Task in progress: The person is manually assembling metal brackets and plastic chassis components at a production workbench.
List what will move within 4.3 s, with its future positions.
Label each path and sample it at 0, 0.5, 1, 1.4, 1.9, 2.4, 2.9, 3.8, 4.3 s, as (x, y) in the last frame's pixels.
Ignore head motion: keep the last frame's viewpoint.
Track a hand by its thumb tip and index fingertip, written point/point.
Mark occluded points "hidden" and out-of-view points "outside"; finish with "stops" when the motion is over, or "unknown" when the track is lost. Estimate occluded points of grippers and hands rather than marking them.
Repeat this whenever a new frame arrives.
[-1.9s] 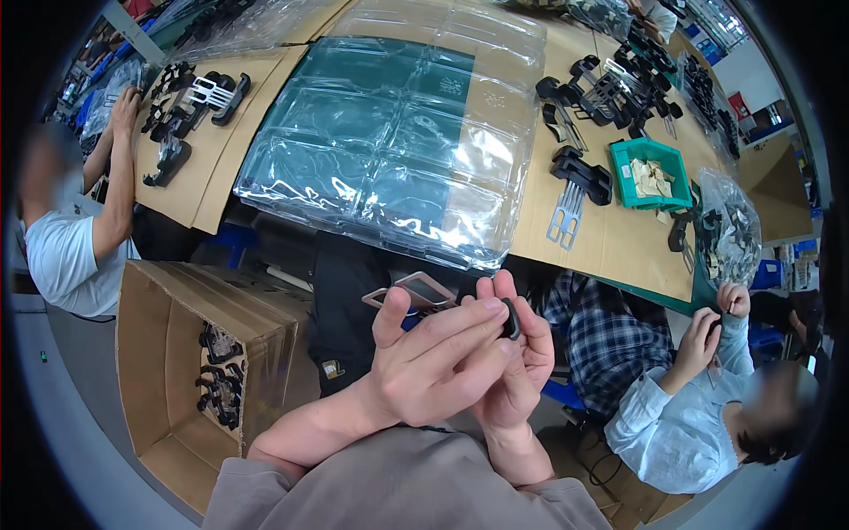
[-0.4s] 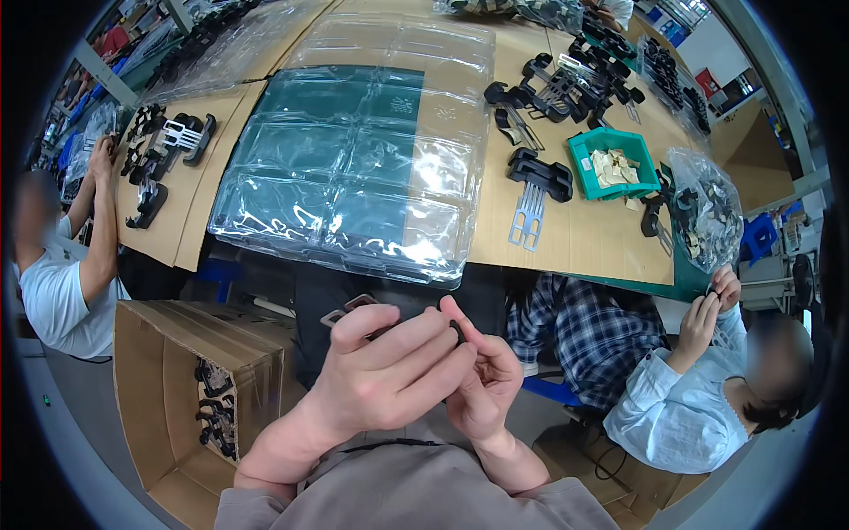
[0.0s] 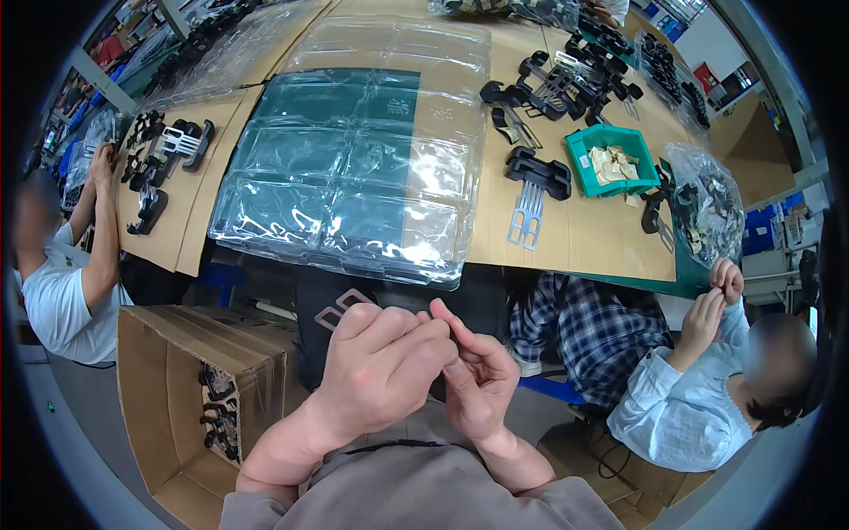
black plastic clamp with slotted metal bracket: (352, 307) (370, 284) (376, 290) (401, 293) (484, 324) (434, 294) (436, 320) (403, 294) (473, 330)
left hand: (430, 343)/(438, 355) (444, 336)/(443, 348) (441, 335)/(442, 354) (463, 335)/(478, 334) (486, 353)/(490, 341) (478, 343)/(491, 323) (465, 344)/(477, 330) (445, 323)/(454, 323) (463, 326)/(476, 322)
right hand: (439, 373)/(450, 327) (449, 369)/(463, 326) (451, 368)/(464, 327) (478, 352)/(486, 306) (512, 345)/(512, 295) (487, 348)/(499, 301) (470, 348)/(485, 308) (455, 353)/(466, 311) (473, 342)/(482, 300)

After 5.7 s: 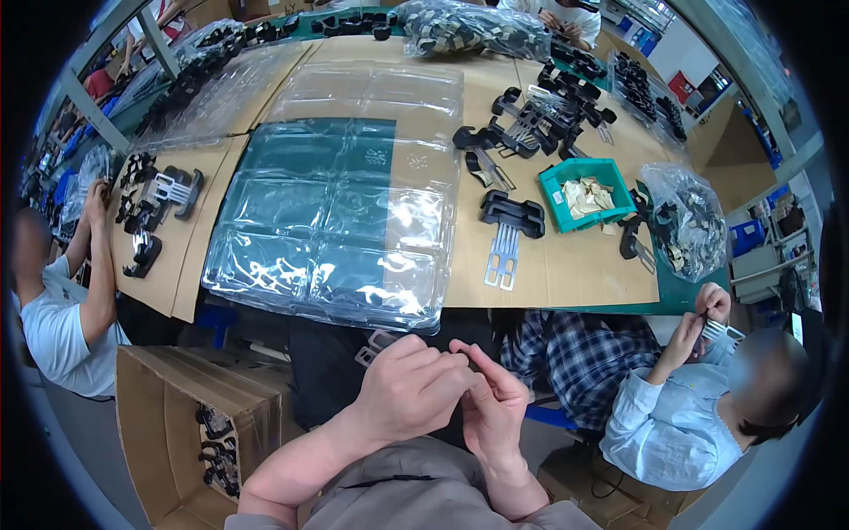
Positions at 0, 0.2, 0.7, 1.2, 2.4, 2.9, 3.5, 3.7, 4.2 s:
black plastic clamp with slotted metal bracket: (381, 343) (381, 349) (449, 372) (449, 382) (477, 433) (494, 419) (523, 409) (524, 408) (513, 408)
small black rubber pad: hidden hidden (476, 368) (480, 376) (449, 380) (468, 361) (511, 344) (513, 343) (503, 333)
left hand: (453, 371)/(459, 379) (452, 373)/(454, 384) (458, 391)/(458, 409) (463, 411)/(464, 427) (430, 408)/(437, 400) (469, 383)/(460, 351) (509, 368)/(501, 336) (508, 363)/(506, 332) (491, 347)/(499, 322)
right hand: (467, 379)/(469, 344) (466, 381)/(470, 348) (494, 382)/(492, 341) (514, 384)/(511, 342) (465, 394)/(461, 368) (483, 382)/(492, 360) (519, 367)/(531, 344) (524, 362)/(535, 337) (513, 354)/(524, 322)

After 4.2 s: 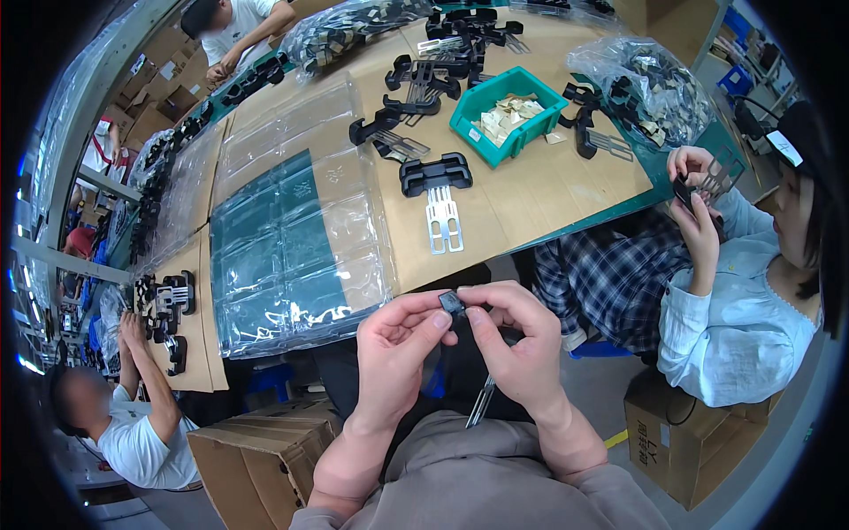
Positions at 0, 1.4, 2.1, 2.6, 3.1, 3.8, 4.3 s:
black plastic clamp with slotted metal bracket: (491, 378) (504, 378) (447, 414) (405, 429) (384, 423) (401, 377) (387, 396)
left hand: (443, 323)/(445, 294) (420, 359)/(425, 342) (415, 392)/(419, 360) (420, 395)/(421, 373) (378, 402)/(382, 383) (408, 382)/(417, 372) (388, 350)/(387, 335)
right hand: (474, 320)/(467, 284) (534, 304)/(505, 305) (459, 342)/(440, 330) (415, 369)/(411, 331) (474, 113)/(467, 107) (429, 127)/(430, 122) (377, 350)/(354, 336)

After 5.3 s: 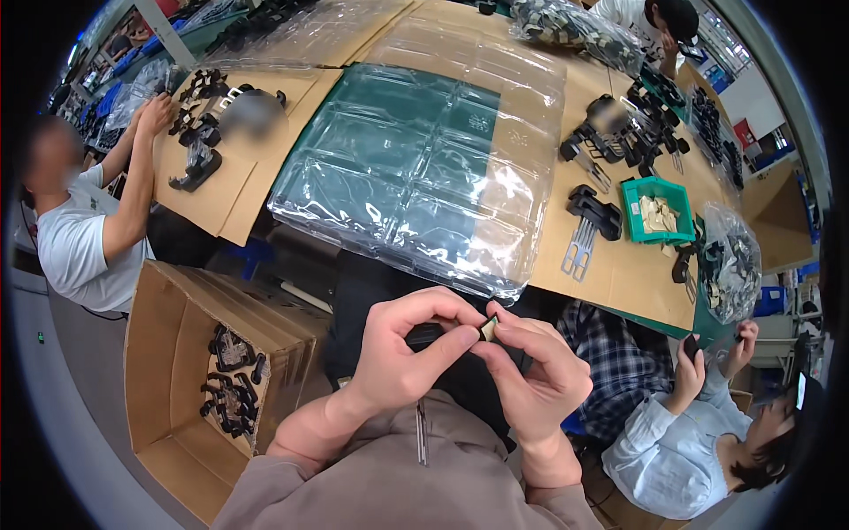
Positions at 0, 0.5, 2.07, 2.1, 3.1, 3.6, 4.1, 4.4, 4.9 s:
black plastic clamp with slotted metal bracket: (421, 404) (410, 398) (406, 384) (404, 384) (440, 375) (437, 388) (438, 398) (442, 403) (434, 394)
black adhesive pad: hidden hidden hidden hidden (520, 269) (502, 295) (497, 307) stops
left hand: (469, 338)/(480, 326) (453, 318)/(470, 314) (437, 315)/(451, 314) (435, 317)/(449, 316) (483, 289)/(491, 266) (477, 315)/(484, 296) (475, 319)/(485, 307) stops
right hand: (475, 350)/(499, 330) (478, 354)/(520, 320) (577, 176)/(572, 168) (577, 174)/(572, 166) (543, 253)/(530, 238) (511, 312)/(518, 280) (505, 327)/(508, 302) (503, 330)/(506, 305) (504, 325)/(499, 302)

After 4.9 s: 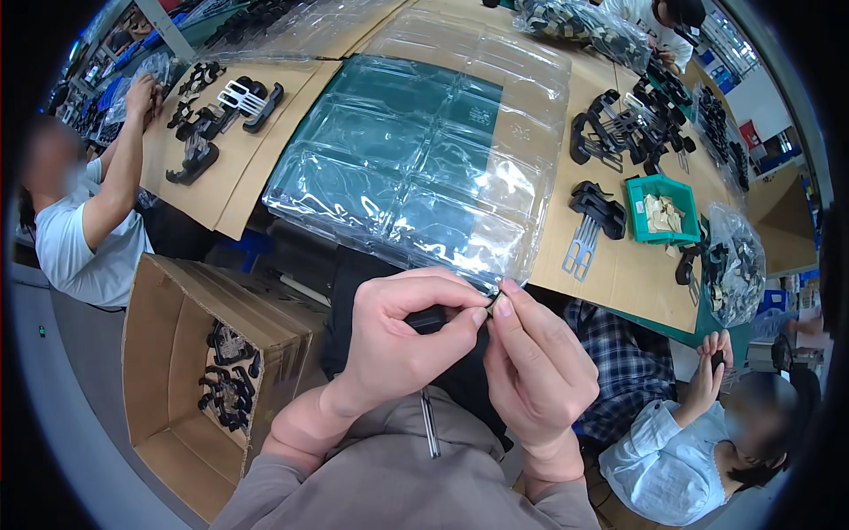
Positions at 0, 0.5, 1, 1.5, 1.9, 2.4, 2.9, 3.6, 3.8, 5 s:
black plastic clamp with slotted metal bracket: (426, 395) (440, 393) (451, 315) (454, 328) (349, 418) (356, 397) (371, 395) (359, 399) (352, 377) (407, 349)
black adhesive pad: (492, 303) (500, 306) (485, 290) (488, 301) (405, 381) (384, 325) (408, 325) (448, 313) (444, 313) (448, 320)
left hand: (470, 323)/(486, 309) (473, 321)/(484, 312) (477, 310)/(480, 305) (482, 320)/(480, 320) (394, 391)/(394, 385) (364, 342)/(368, 339) (382, 334)/(389, 336) (367, 332)/(384, 335) (346, 312)/(367, 314) (437, 336)/(438, 327)
right hand: (500, 325)/(495, 302) (502, 323)/(503, 306) (495, 303)/(492, 290) (503, 306)/(497, 296) (466, 319)/(455, 321) (441, 274)/(439, 263) (427, 333)/(431, 330) (463, 326)/(474, 312) (460, 326)/(467, 313) (466, 342)/(469, 324)

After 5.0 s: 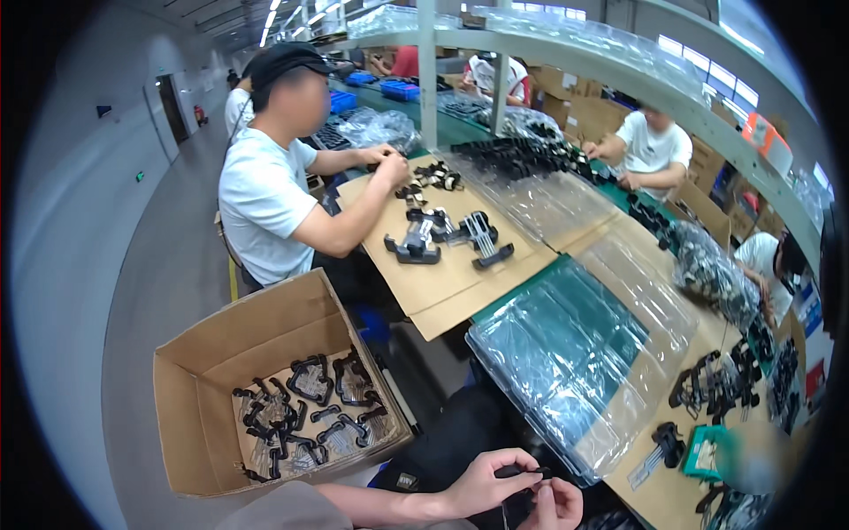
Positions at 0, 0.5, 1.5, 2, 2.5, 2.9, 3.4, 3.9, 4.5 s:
black plastic clamp with slotted metal bracket: (507, 480) (520, 472) (545, 500) (558, 499) (552, 500) (547, 499) (552, 495) (546, 495) (544, 491)
black adhesive pad: (543, 474) (550, 470) (529, 460) (541, 462) (574, 463) (574, 464) (568, 462) stops
left hand: (534, 480)/(538, 475) (545, 478)/(549, 468) (506, 457)/(524, 447) (527, 460)/(543, 452) (552, 464)/(569, 460) (555, 466)/(572, 457) (556, 469)/(569, 464) (550, 472)/(561, 469) (549, 472)/(558, 469)
right hand: (540, 495)/(550, 484) (524, 485)/(528, 478) (553, 493)/(563, 460) (565, 496)/(581, 463) (567, 497)/(579, 461) (566, 499)/(574, 460) (564, 500)/(569, 458) (563, 504)/(560, 462) (566, 500)/(556, 465)

